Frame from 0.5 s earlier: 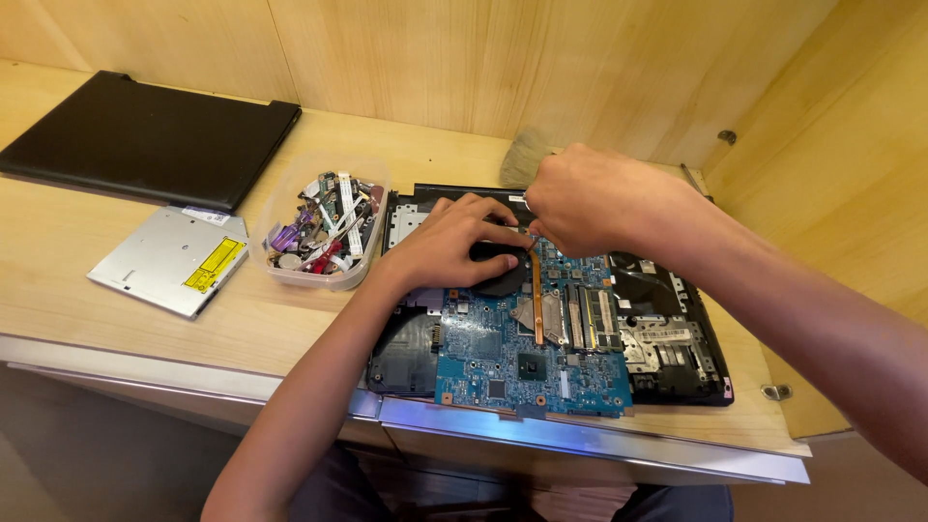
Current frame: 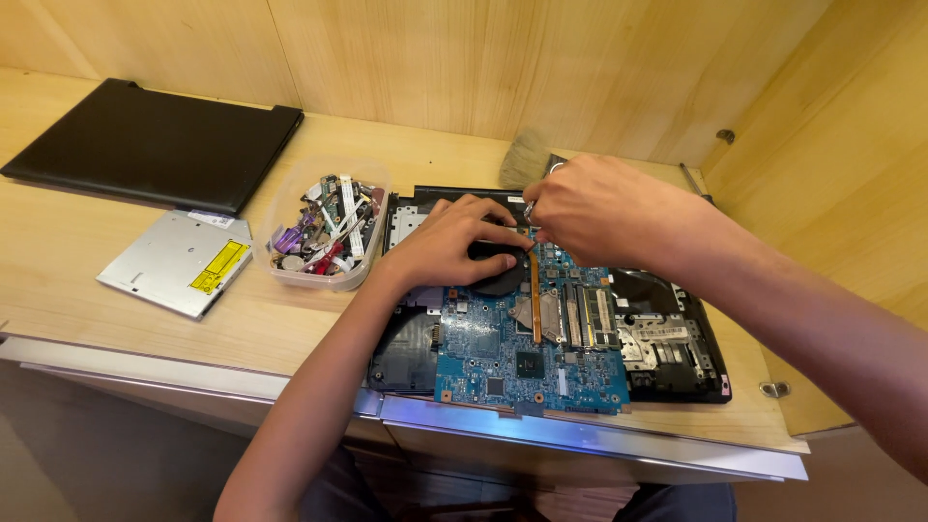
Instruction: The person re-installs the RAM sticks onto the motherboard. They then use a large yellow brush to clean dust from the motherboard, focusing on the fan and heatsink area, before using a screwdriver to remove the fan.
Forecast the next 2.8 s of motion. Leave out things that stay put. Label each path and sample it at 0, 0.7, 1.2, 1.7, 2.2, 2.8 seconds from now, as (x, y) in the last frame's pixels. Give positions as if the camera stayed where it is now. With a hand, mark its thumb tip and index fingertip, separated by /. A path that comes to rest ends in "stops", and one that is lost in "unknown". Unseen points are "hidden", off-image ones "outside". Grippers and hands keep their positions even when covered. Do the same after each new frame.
small metal screwdriver tool: (529, 213) (527, 235) (521, 224) (527, 225) (515, 233) (515, 229)
right hand: (536, 235)/(574, 231) (555, 223)/(572, 241) stops

